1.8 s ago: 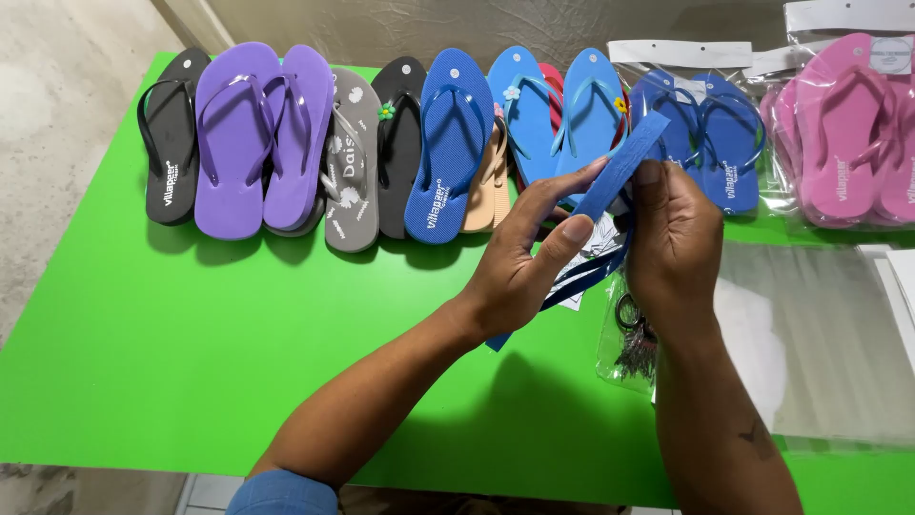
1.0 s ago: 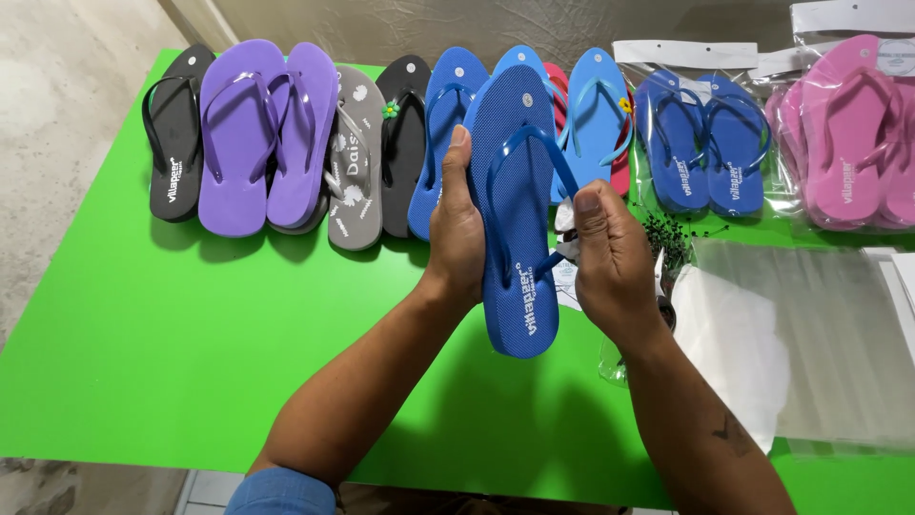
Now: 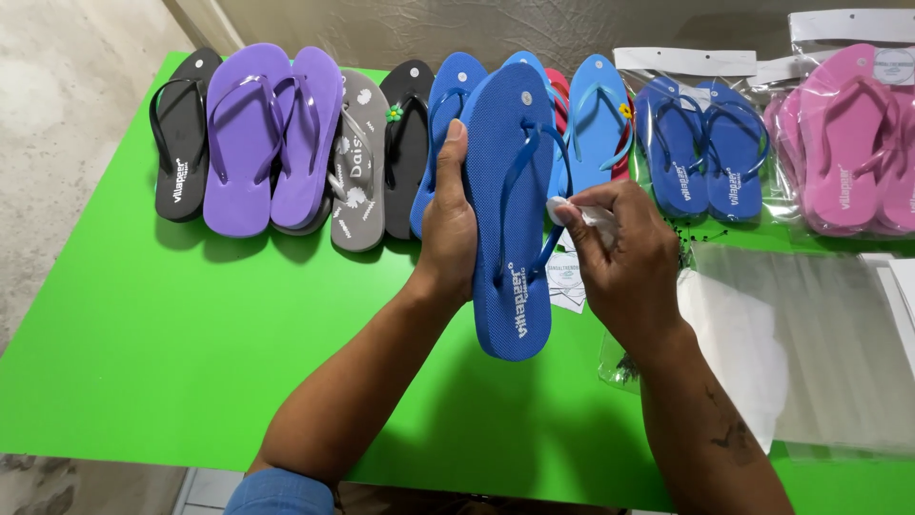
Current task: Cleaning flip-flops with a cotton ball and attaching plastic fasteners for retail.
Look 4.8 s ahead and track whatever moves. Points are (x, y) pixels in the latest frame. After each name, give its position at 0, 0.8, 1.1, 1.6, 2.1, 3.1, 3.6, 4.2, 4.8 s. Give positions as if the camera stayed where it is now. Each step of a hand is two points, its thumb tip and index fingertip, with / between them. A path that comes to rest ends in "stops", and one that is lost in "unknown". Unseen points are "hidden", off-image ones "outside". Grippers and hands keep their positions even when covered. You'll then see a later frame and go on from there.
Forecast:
blue flip-flop: (510, 212) (553, 262) (542, 244) (503, 202) (459, 173) (527, 238) (534, 264) (562, 234) (571, 232)
white cotton wad: (580, 215) (668, 193) (638, 202) (611, 200) (533, 256) (634, 196) (641, 191) (660, 189) (644, 212)
left hand: (459, 124)/(508, 126) (559, 156)/(582, 169) (526, 152)/(546, 154) (452, 123)/(514, 123) (380, 124)/(434, 102) (505, 148)/(551, 165) (547, 180)/(580, 186) (597, 245)/(582, 183) (593, 241)/(604, 178)
right hand: (566, 208)/(582, 205) (631, 165)/(666, 170) (600, 179)/(622, 183) (597, 199)/(610, 183) (509, 262)/(510, 252) (665, 165)/(633, 180) (608, 174)/(622, 175) (629, 170)/(649, 175) (658, 161)/(640, 172)

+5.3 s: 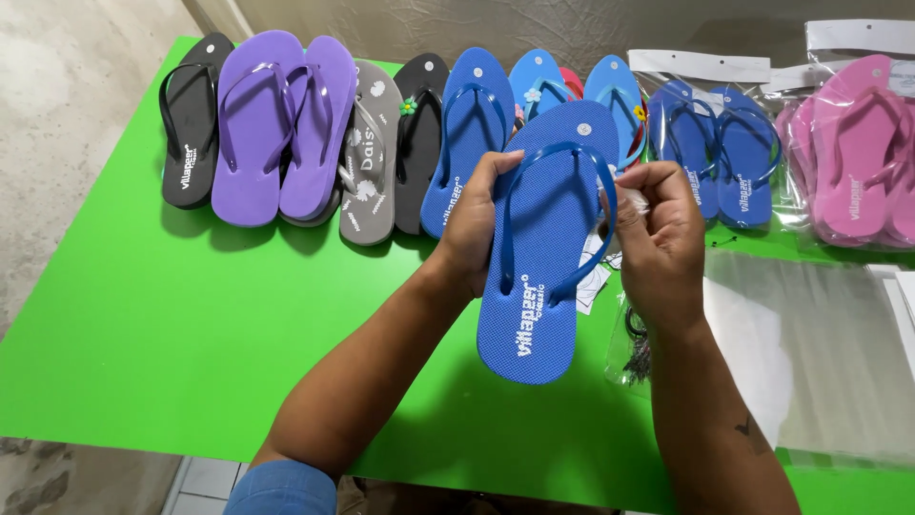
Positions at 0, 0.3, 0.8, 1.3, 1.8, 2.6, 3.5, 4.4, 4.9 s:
blue flip-flop: (545, 240) (525, 217) (488, 178) (447, 154) (500, 179) (514, 190) (507, 171) (542, 156) (540, 160)
white cotton wad: (631, 203) (592, 218) (563, 249) (585, 255) (605, 236) hidden hidden (667, 257) (672, 262)
left hand: (523, 141)/(538, 172) (489, 119)/(511, 151) (435, 111)/(476, 121) (381, 105)/(411, 103) (443, 111)/(495, 111) (463, 113)/(491, 136) (407, 97)/(488, 84) (428, 98)/(419, 79) (425, 104)/(419, 82)
right hand: (613, 185)/(623, 184) (579, 213)/(586, 211) (530, 247)/(540, 238) (563, 268)/(560, 257) (573, 223)/(570, 205) (598, 195)/(596, 251) (561, 251)/(570, 288) (647, 181)/(648, 233) (654, 177)/(649, 224)

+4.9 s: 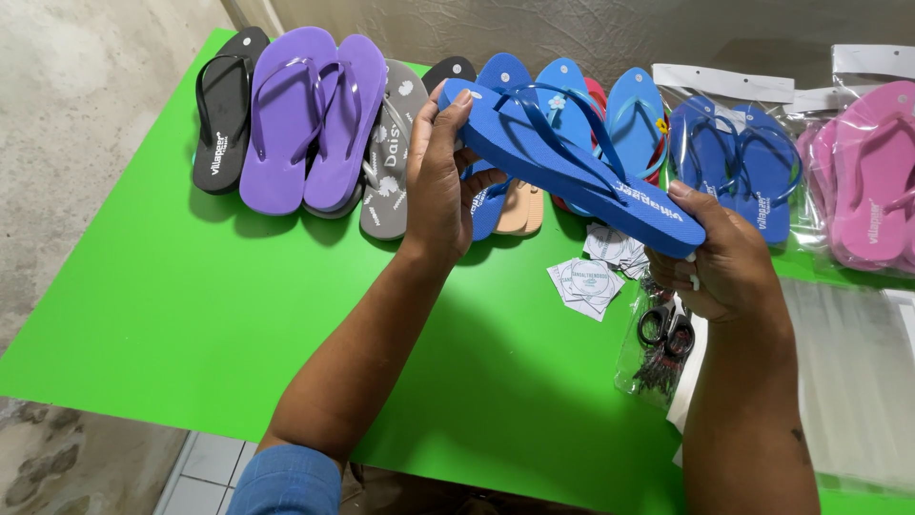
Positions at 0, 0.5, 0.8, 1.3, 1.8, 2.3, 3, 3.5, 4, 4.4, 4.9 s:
blue flip-flop: (568, 164) (519, 176) (518, 179) (558, 118) (589, 96) (609, 111) (589, 144) (581, 188) (551, 233) (551, 236) (554, 244)
white cotton wad: (692, 272) (655, 256) (646, 262) (622, 246) (623, 237) (606, 248) (646, 237) (611, 261) (636, 243) (645, 237) (646, 242)
left hand: (462, 104)/(454, 83) (453, 98)/(460, 86) (461, 100)/(468, 89) (490, 111)/(468, 103) (560, 147)/(533, 149) (548, 156)/(532, 161) (569, 170)/(551, 138) (563, 136)/(568, 127) (573, 166)/(573, 162) (580, 179)/(577, 157) (579, 182)/(579, 165)
right hand: (678, 188)/(671, 234) (608, 240)/(620, 278) (593, 260)/(600, 278) (586, 224)/(576, 224) (590, 204)/(587, 214) (568, 221)/(571, 233) (595, 207)/(598, 204) (618, 207)/(610, 249) (581, 218)/(607, 192) (596, 215)/(613, 195) (590, 222)/(601, 215)

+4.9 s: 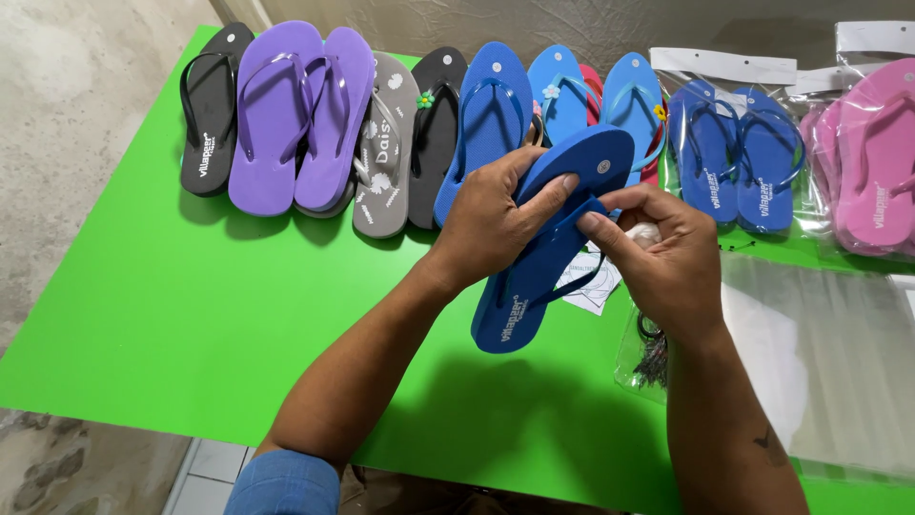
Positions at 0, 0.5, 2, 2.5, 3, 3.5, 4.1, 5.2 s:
blue flip-flop: (548, 240) (553, 232) (548, 280) (542, 272) (533, 231) (539, 321) stops
white cotton wad: (642, 236) (638, 254) (622, 214) (584, 253) (606, 234) (672, 196) (574, 243) (558, 246)
left hand: (571, 175)/(571, 158) (578, 185)/(579, 160) (568, 180)/(561, 181) (562, 172)/(553, 173) (519, 135)/(510, 119) (554, 237)/(547, 215) (543, 346)/(532, 256) (539, 357)/(541, 283)
right hand: (583, 217)/(595, 208) (620, 205)/(617, 246) (618, 194)/(608, 178) (589, 200)/(581, 271) (622, 194)/(634, 254) (665, 192)/(656, 189) (563, 240)/(565, 220) (550, 249)/(554, 234)

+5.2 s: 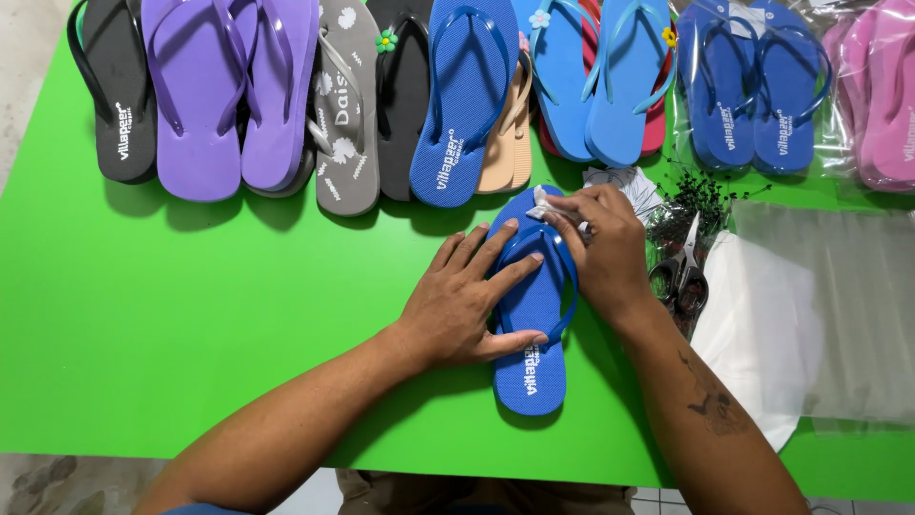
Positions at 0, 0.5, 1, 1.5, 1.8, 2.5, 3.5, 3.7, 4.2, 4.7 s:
blue flip-flop: (532, 300) (515, 301) (508, 306) (506, 307) (511, 306) (529, 305) (544, 323) (543, 325) (568, 339) (568, 339)
blue flip-flop: (465, 94) (465, 94) (465, 94) (465, 94) (465, 94) (465, 94) (465, 94) (465, 94) (465, 94) (462, 73)
white cotton wad: (555, 210) (564, 210) (565, 206) (566, 229) (563, 259) (534, 302) (551, 303) (567, 285) (605, 264) (647, 267)
left hand: (540, 340)/(538, 257) (542, 339)/(537, 261) (543, 344)/(539, 264) (544, 345)/(506, 217) (544, 345)/(504, 216) (508, 295)/(509, 223) (539, 328)/(510, 219) (540, 325)/(514, 220) (493, 180)/(456, 122) (438, 57)/(426, 76)
right hand: (546, 214)/(550, 197) (559, 219)/(566, 198) (563, 216)/(569, 198) (561, 240)/(566, 218) (563, 272)/(569, 248) (532, 319)/(533, 299) (549, 317)/(547, 297) (560, 299)/(563, 270) (614, 263)/(601, 254) (627, 247)/(623, 249)

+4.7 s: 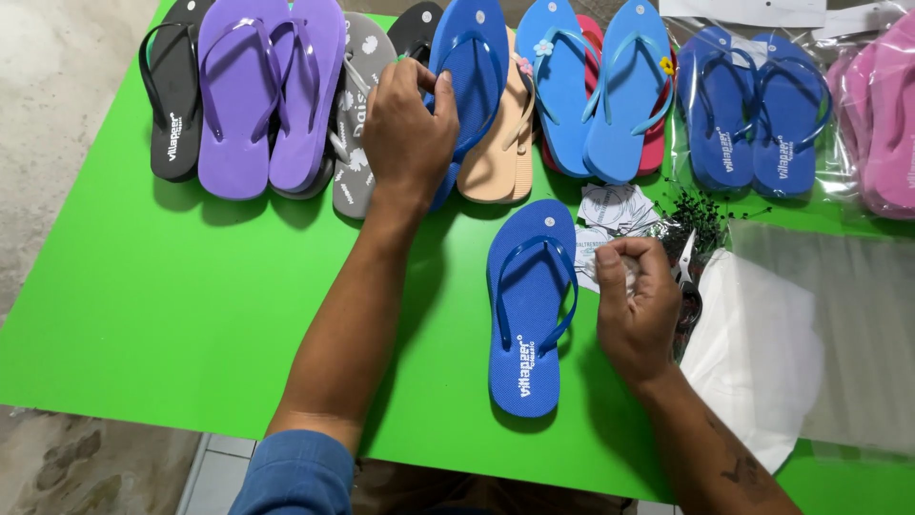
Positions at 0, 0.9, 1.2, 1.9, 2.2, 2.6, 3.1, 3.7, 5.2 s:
blue flip-flop: (465, 93) (584, 166) (601, 149) (600, 147) (581, 146) (555, 167) (579, 169) (575, 167) (542, 222)
white cotton wad: (628, 272) (667, 195) (700, 181) (735, 196) (721, 198) (683, 194) (690, 200) (711, 226) (620, 209)
left hand: (442, 78)/(432, 94) (576, 143)/(593, 115) (617, 160)/(621, 91) (632, 170)/(647, 161) (627, 167)/(647, 161) (617, 161)/(629, 159) (600, 175)/(605, 123) (594, 175)/(598, 156) (580, 90)/(600, 118)
right hand: (608, 251)/(607, 255) (610, 177)/(622, 197) (633, 167)/(651, 163) (666, 186)/(667, 169) (653, 180)/(703, 213) (627, 191)/(628, 186) (631, 191)/(646, 187) (638, 208)/(660, 223) (641, 161)/(608, 213)

